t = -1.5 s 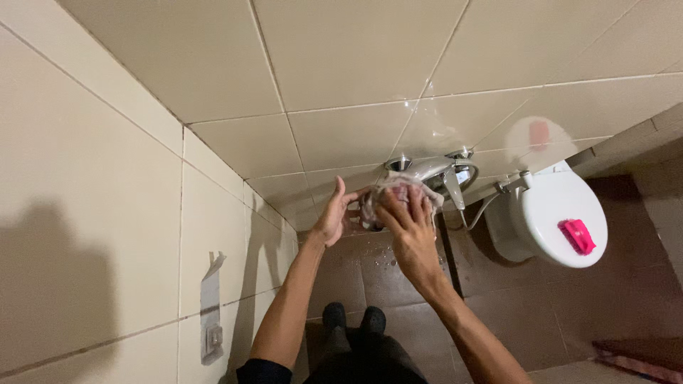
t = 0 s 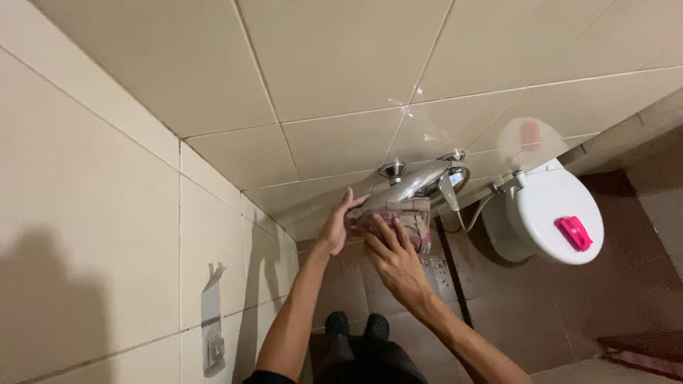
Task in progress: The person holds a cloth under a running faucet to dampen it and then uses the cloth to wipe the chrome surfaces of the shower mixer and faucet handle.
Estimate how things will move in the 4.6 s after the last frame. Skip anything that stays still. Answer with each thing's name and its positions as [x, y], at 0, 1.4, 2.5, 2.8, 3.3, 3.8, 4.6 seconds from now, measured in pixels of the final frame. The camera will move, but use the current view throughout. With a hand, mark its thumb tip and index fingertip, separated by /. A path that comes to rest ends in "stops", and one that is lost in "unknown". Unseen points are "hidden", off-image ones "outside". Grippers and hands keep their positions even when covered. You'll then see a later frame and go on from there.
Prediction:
pink and white checkered cloth: [397, 221] [422, 216] [403, 213] [395, 214] [395, 227] [427, 244] [440, 204]
left hand: [343, 192]/[370, 197] [370, 219]/[357, 188] [373, 232]/[363, 193] [388, 238]/[385, 203] [392, 245]/[390, 225] [399, 261]/[406, 246] [436, 226]/[427, 195]
right hand: [381, 258]/[368, 247] [421, 241]/[408, 222] [401, 244]/[385, 225] [402, 242]/[386, 218] [392, 254]/[408, 225] [454, 266]/[445, 242] [456, 227]/[443, 197]

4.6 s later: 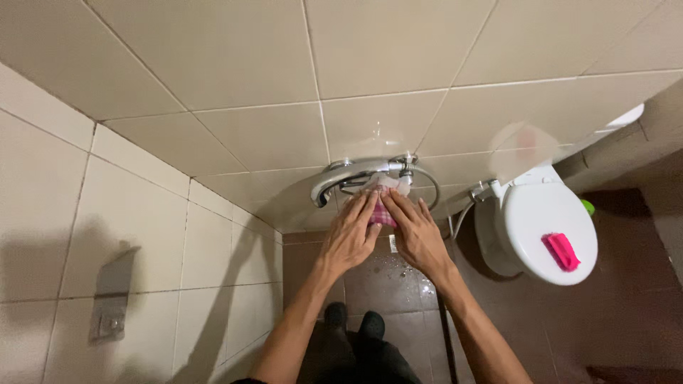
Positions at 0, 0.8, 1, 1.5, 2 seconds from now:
right hand: [398, 227]/[386, 196] [382, 211]/[385, 181] [380, 221]/[384, 190] [379, 226]/[384, 193] [381, 210]/[384, 182]

